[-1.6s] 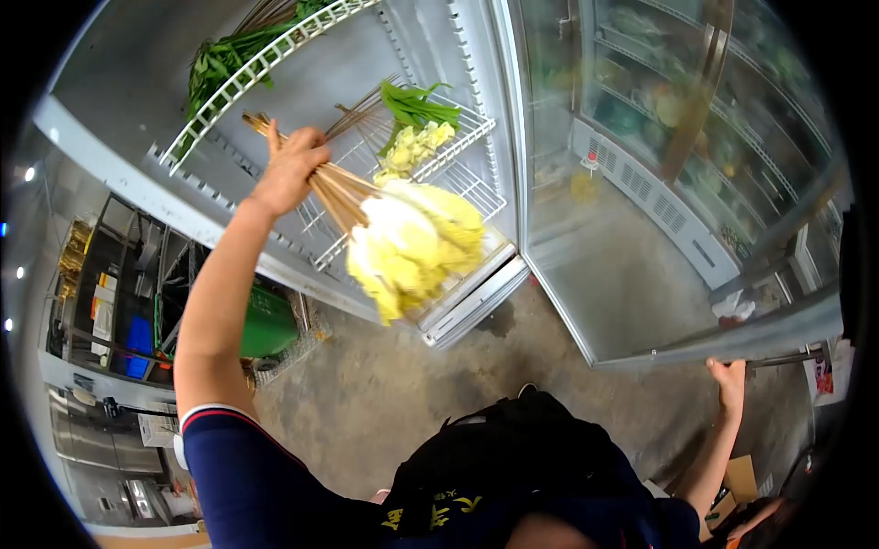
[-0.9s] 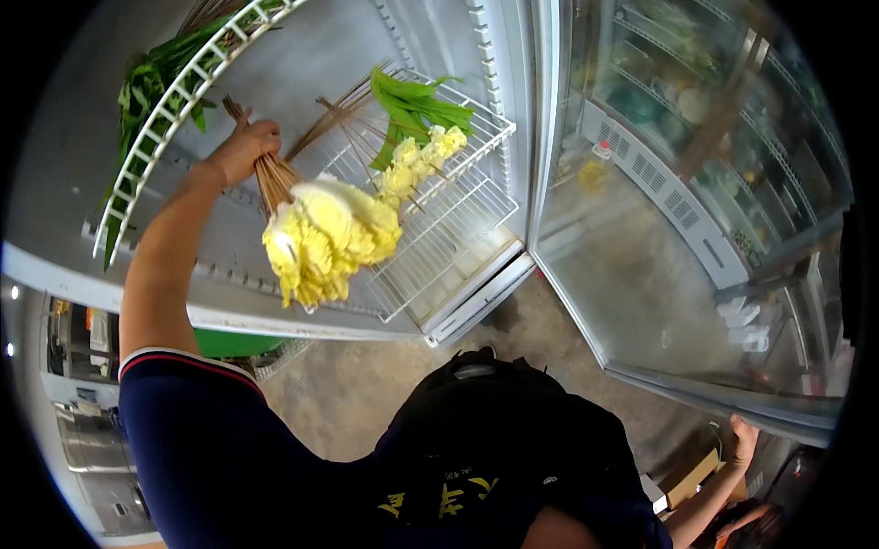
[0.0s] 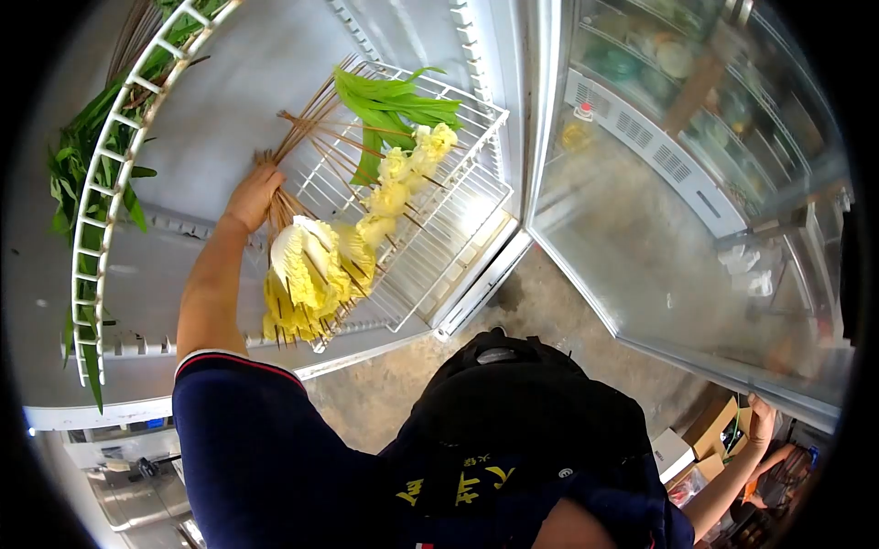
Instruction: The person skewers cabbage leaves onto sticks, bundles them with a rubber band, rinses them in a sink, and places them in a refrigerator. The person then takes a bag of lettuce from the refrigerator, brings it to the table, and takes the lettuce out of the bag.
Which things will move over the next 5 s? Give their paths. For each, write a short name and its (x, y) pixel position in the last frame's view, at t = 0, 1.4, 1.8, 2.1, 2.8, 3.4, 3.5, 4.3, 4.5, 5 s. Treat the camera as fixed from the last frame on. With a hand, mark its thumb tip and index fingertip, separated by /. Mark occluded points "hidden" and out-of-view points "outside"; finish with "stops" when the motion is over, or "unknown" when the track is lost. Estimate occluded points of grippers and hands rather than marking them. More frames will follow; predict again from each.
glass door of single-door fridge: (694, 220) (380, 179) (282, 162) (339, 106) stops
left glass door of copper-framed double fridge: (643, 58) (643, 58) (643, 58) (643, 58) (643, 58) (643, 58) outside outside outside outside
left hand: (267, 194)/(281, 177) (457, 503)/(458, 497) (462, 483)/(461, 475) (497, 386)/(493, 377) (611, 171)/(605, 168) (644, 87)/(638, 88) (658, 77)/(653, 76) (608, 27)/(607, 30) (548, 18)/(558, 26) (508, 3)/(520, 11)
right hand: (753, 400)/(758, 383) (434, 506)/(433, 482) (415, 474)/(398, 447) (621, 378)/(613, 359) (700, 137)/(695, 123) (715, 30)/(729, 27) (712, 30)/(726, 28) (704, 19)/(694, 17) outside outside

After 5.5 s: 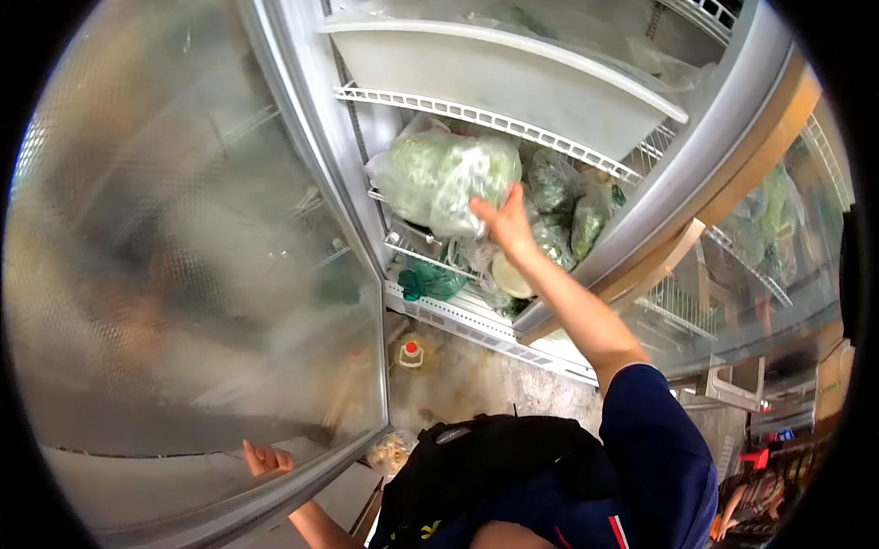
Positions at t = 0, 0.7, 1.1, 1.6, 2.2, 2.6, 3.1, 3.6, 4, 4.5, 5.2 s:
left glass door of copper-framed double fridge: (192, 274) (219, 285) (244, 284) (249, 271) (525, 253) (525, 253) (595, 304) outside hidden hidden hidden
clear plastic bag of lettuce: (442, 178) (531, 370) (563, 414) (574, 412) (616, 462) (598, 526) outside outside outside outside hidden
left hand: (242, 444)/(258, 461) (286, 442)/(299, 463) (323, 441)/(337, 440) (417, 421)/(422, 421) (580, 452)/(587, 439) (613, 480)/(635, 449) (604, 246)/(581, 208) (626, 348)/(628, 337) outside outside unknown
right hand: (473, 200)/(499, 182) (552, 378)/(559, 372) (594, 402)/(603, 405) (607, 415)/(613, 423) (646, 481)/(644, 484) outside outside outside outside unknown

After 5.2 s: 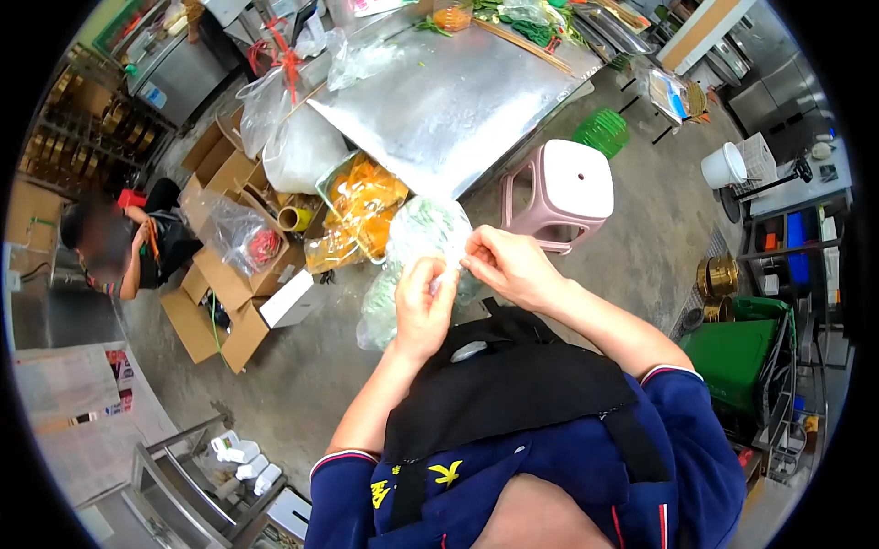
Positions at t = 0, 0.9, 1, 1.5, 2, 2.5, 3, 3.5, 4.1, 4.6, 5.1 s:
clear plastic bag of lettuce: (416, 268) (458, 69) (459, 66) (454, 66) (439, 81) (422, 58) (425, 80) (412, 92) (427, 80) (437, 95) (428, 75)
plastic-wrapped head of lettuce: hidden hidden hidden hidden hidden (428, 66) (420, 82) (413, 96) (478, 43) (485, 78) (485, 78)
left hand: (454, 274)/(446, 278) (449, 73)/(444, 73) (450, 68)/(444, 67) (440, 72)/(437, 73) (417, 79)/(415, 88) (371, 80)/(377, 81) (382, 96)/(392, 94) (365, 97)/(377, 97) (371, 95)/(379, 97) (396, 108)/(393, 115) (363, 73)/(375, 77)
right hand: (471, 262)/(477, 252) (458, 52)/(460, 60) (456, 52)/(457, 55) (463, 57)/(465, 61) (442, 70)/(437, 66) (446, 35)/(438, 31) (469, 82)/(465, 78) (430, 89)/(411, 77) (497, 32)/(488, 42) (473, 72)/(470, 86) (477, 90)/(459, 89)

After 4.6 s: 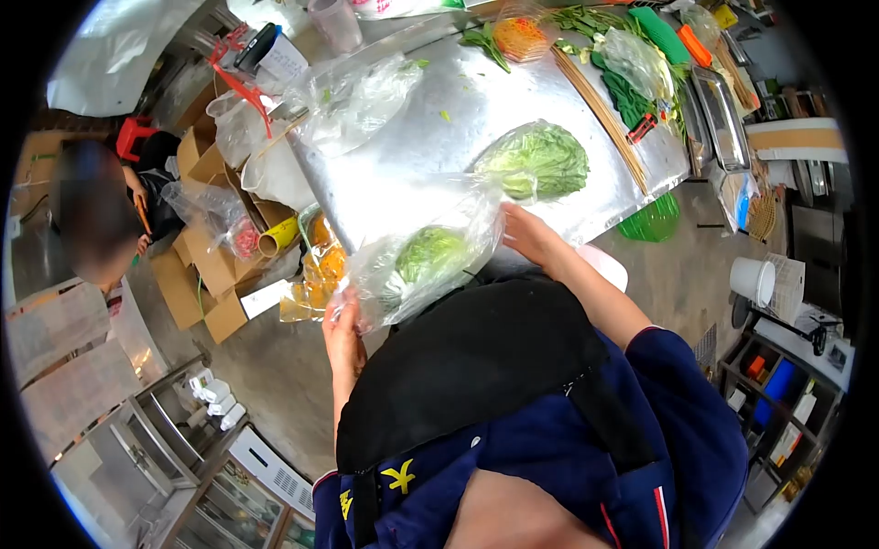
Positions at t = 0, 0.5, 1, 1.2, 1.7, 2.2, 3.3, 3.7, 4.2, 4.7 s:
clear plastic bag of lettuce: (423, 254) (397, 281) (374, 290) (367, 305) (365, 409) (334, 543) outside outside outside outside
left hand: (349, 298)/(349, 289) (283, 314)/(306, 304) (340, 310)/(378, 322) (353, 344)/(382, 346) (387, 406)/(356, 373) outside outside outside outside outside
right hand: (500, 206)/(493, 204) (475, 292)/(448, 285) (400, 246)/(390, 244) (394, 234)/(386, 243) (349, 454)/(329, 456) (363, 532)/(324, 523) outside outside outside outside

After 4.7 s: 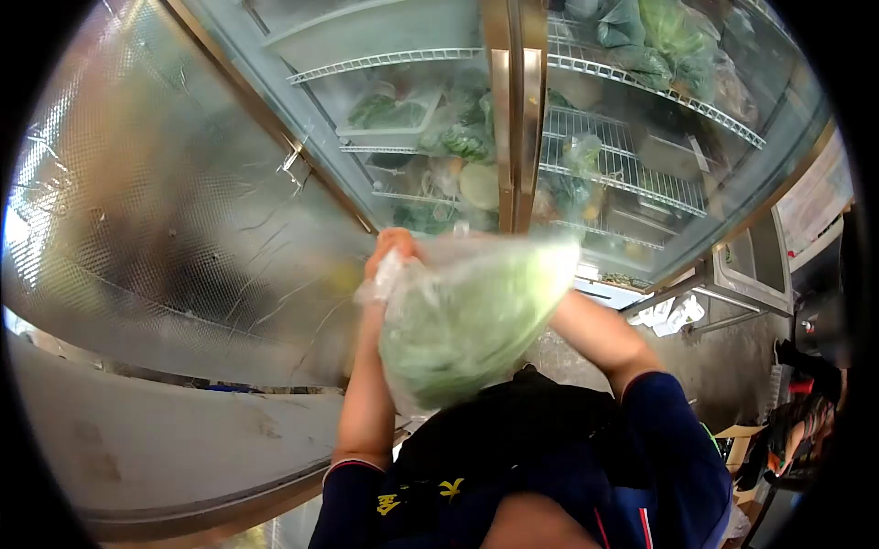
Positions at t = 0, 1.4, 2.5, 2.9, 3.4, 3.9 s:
left glass door of copper-framed double fridge: (398, 117) (398, 117) (367, 82) (338, 177) (216, 229) (224, 230)
clear plastic bag of lettuce: (467, 323) (519, 266) (612, 286) (614, 259) (428, 159) (373, 95)
left hand: (399, 251)/(410, 246) (499, 256)/(501, 253) (510, 112)/(515, 126) (420, 195)/(448, 209) (254, 345)/(266, 338) (229, 366)/(247, 373)
right hand: (449, 246)/(434, 248) (516, 250)/(522, 240) (622, 272)/(614, 261) (623, 260)/(613, 249) (453, 123)/(442, 123) (399, 105)/(400, 100)

